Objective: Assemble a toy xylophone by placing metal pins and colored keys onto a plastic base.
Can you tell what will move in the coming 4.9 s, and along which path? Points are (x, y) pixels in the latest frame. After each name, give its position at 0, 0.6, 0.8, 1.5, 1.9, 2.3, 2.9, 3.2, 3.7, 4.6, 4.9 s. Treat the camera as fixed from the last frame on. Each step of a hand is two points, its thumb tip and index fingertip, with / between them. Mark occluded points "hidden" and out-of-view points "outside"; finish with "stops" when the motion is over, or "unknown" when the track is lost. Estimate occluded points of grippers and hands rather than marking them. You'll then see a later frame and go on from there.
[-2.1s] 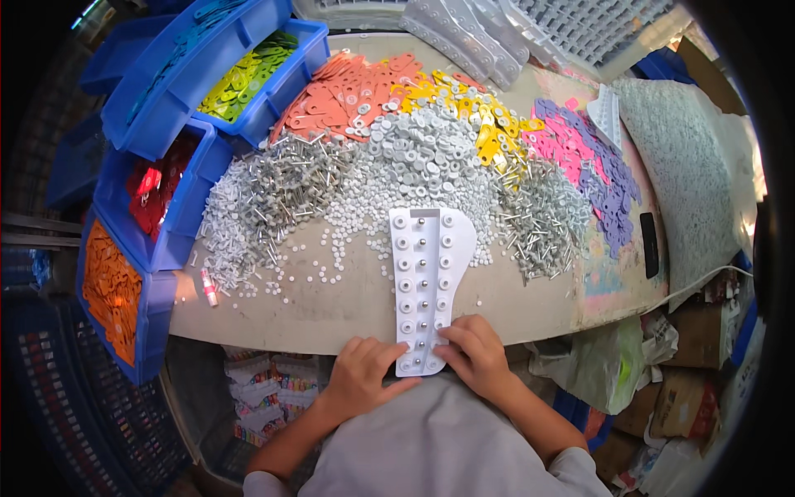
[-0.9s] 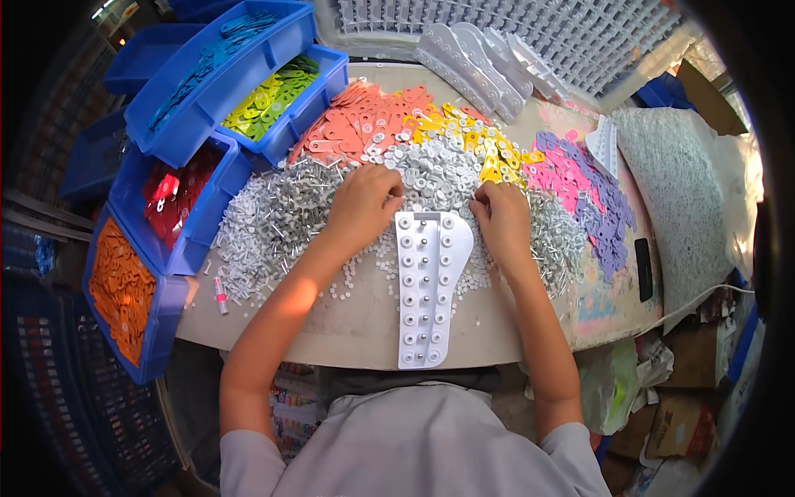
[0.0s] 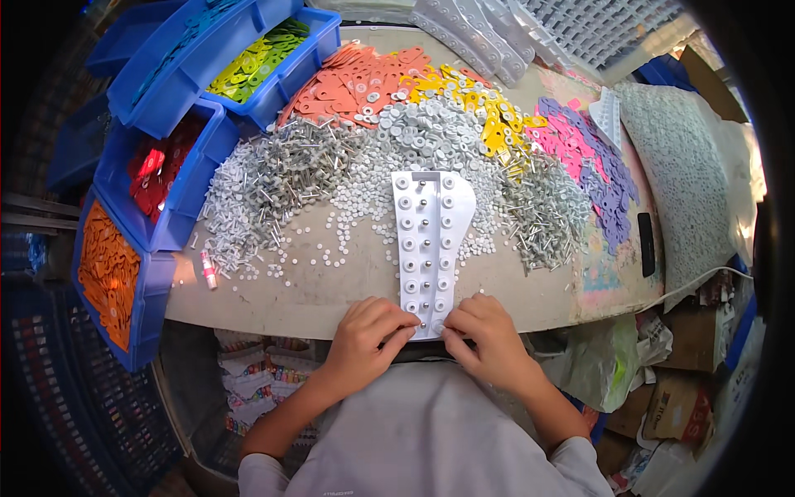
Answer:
orange xylophone key: hidden hidden hidden hidden hidden hidden hidden (173, 277) (400, 183) (421, 186) (421, 186)
red xylophone key: hidden hidden hidden hidden hidden hidden (169, 209) (432, 171) (426, 202) stops
left hand: (409, 331)/(410, 327) (412, 337)/(415, 325) (412, 334)/(415, 326) (387, 294)/(388, 280) (258, 313)/(249, 301) (113, 311)/(108, 306) (101, 319)/(100, 319) (171, 288)/(168, 285) (380, 191)/(376, 187) (237, 35)/(216, 22) (195, 77)/(188, 68)
right hand: (450, 333)/(454, 331) (447, 333)/(446, 326) (445, 333)/(446, 324) (329, 231)/(308, 218) (176, 191)/(181, 175) (194, 166)/(197, 161) (201, 193)/(196, 180) (444, 172)/(446, 166) (431, 204)/(439, 192) (439, 201)/(463, 161) (388, 186)/(386, 167)

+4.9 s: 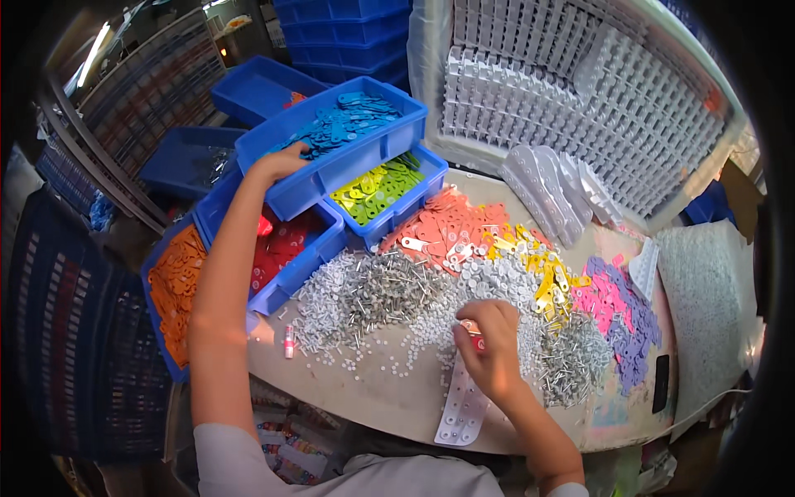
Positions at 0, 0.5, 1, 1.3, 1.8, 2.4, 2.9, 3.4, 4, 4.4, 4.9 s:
green xylophone key: hidden hidden (391, 214) (487, 299) (478, 370) stops
blue xylophone key: hidden hidden hidden (305, 139) (413, 242) (482, 358) stops
salmon xylophone key: hidden hidden hidden hidden hidden hidden hidden hidden (461, 274) (476, 366) (476, 389)
yellow xylophone key: hidden hidden hidden hidden hidden hidden hidden hidden hidden (541, 289) (536, 368)
left hand: (317, 169)/(310, 154) (321, 153)/(315, 151) (317, 127)/(321, 126) (315, 131)/(318, 122) (402, 231)/(405, 232) (469, 358)/(465, 351) (465, 286)/(461, 276) (443, 230)/(453, 224) (451, 267)/(445, 268) (464, 361)/(455, 356) (463, 387)/(456, 381)
right hand: (460, 327)/(463, 314) (378, 199)/(371, 191) (400, 206)/(399, 192) (495, 303)/(498, 292) (487, 371)/(490, 365) (473, 375)/(507, 342) (472, 376)/(505, 345) (550, 320)/(550, 305) (545, 300)/(543, 288) (551, 295)/(556, 289) (542, 377)/(550, 374)

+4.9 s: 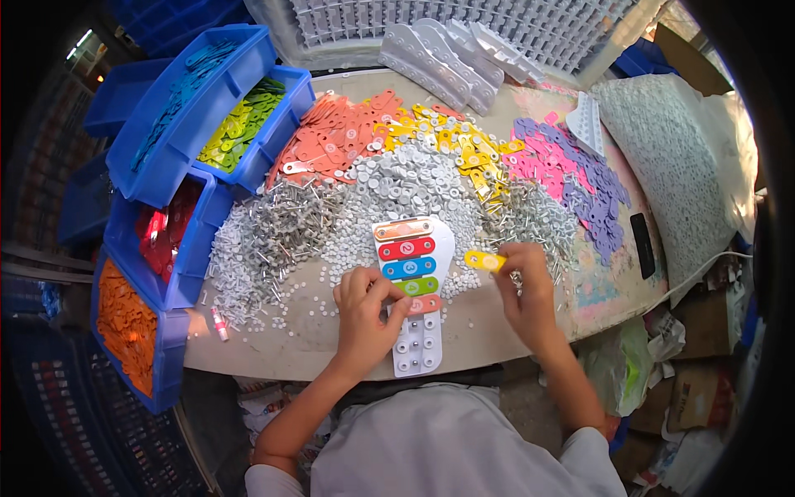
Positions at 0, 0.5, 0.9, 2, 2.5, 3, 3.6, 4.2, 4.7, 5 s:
yellow xylophone key: (484, 261) (458, 308) (414, 328) stops
pink xylophone key: hidden hidden hidden hidden (522, 158) (458, 339) (415, 385) (411, 347) (418, 344) (417, 343)
left hand: (409, 306)/(399, 301) (406, 304)/(393, 296) (397, 314)/(376, 293) (367, 319)/(363, 313) (367, 318)/(364, 313) (417, 350)/(413, 320) (417, 376)/(402, 344) (400, 346)/(379, 318) (407, 345)/(391, 314) (397, 346)/(379, 311)
right hand: (499, 269)/(505, 264) (465, 324)/(477, 316) (432, 340)/(433, 330) (529, 161)/(530, 154) (529, 163)/(531, 159) (466, 348)/(456, 356) (429, 390)/(431, 380) (417, 343)/(420, 334) (437, 336)/(447, 328) (437, 335)/(449, 325)

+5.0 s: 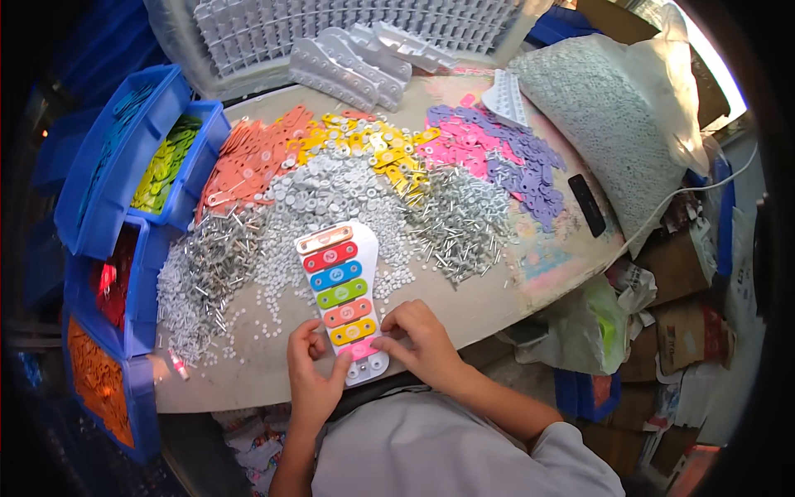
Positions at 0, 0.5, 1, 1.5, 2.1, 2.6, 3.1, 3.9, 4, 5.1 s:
purple xylophone key: hidden hidden (468, 105) (366, 363) (364, 368) stops
white-headed pin: hidden hidden hidden hidden hidden hidden hidden hidden (366, 241) (345, 231)
left hand: (345, 356)/(319, 325) (306, 339)/(294, 327) (313, 339)/(306, 328) (335, 358)/(315, 338) (351, 373)/(328, 343) (327, 366)/(308, 343) (275, 350)/(273, 349) (198, 320)/(193, 323) (196, 321)/(192, 324) (306, 237)/(305, 239)
right hand: (381, 338)/(391, 326) (452, 113)/(449, 103) (469, 104)/(473, 106) (396, 345)/(385, 330) (381, 360)/(399, 350) (474, 253)/(477, 247) (518, 212)/(518, 212) (385, 262)/(385, 264) (371, 242)/(371, 244) (348, 227)/(357, 226)

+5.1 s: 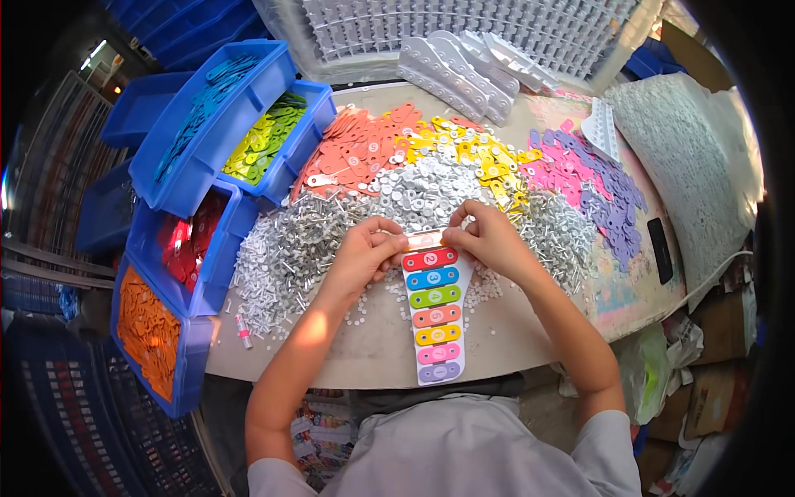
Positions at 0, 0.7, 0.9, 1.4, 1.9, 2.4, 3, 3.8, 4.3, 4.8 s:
left hand: (404, 235)/(402, 236) (420, 237)/(406, 243) (414, 240)/(402, 238) (271, 281)/(268, 279) (259, 280)/(257, 276) (321, 283)/(317, 276) (411, 262)/(415, 261) (425, 256)/(409, 254) (408, 267)/(391, 253) (270, 290)/(268, 287)
right hand: (447, 233)/(454, 233) (448, 238)/(473, 246) (452, 237)/(468, 239) (593, 240)/(595, 228) (590, 242)/(593, 240) (594, 239)/(596, 232) (457, 253)/(458, 245) (447, 255)/(463, 241) (485, 235)/(492, 228) (591, 243)/(592, 235)

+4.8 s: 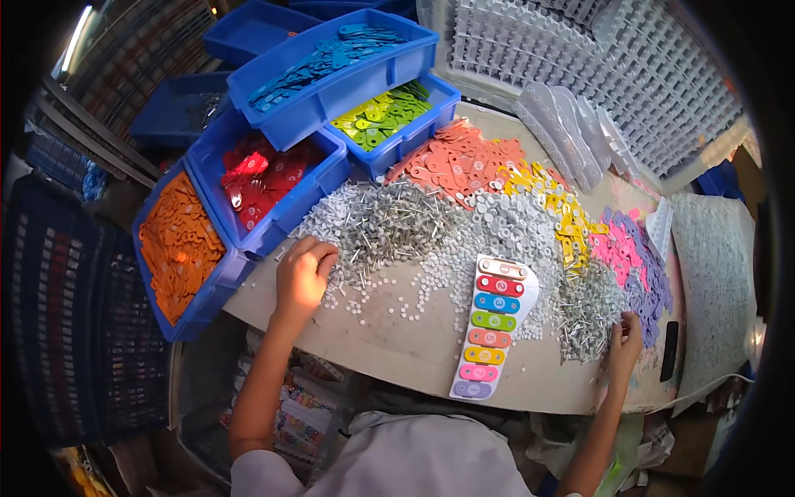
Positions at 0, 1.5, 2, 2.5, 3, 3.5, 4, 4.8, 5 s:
white-headed pin: hidden hidden hidden hidden hidden hidden hidden (427, 307) (450, 317)
left hand: (333, 255)/(331, 252) (483, 299)/(475, 288) (484, 299)/(471, 277) (486, 301)/(480, 277) (402, 271)/(405, 262) (316, 265)/(316, 264) (322, 262)/(318, 262) (420, 309)/(428, 301) (445, 322)/(453, 308)
right hand: (619, 324)/(622, 317) (524, 305)/(530, 301) (516, 305)/(538, 286) (507, 303)/(526, 280) (596, 300)/(601, 293) (617, 326)/(619, 324) (623, 327)/(625, 329) (519, 325)/(525, 318) (512, 325)/(520, 322)

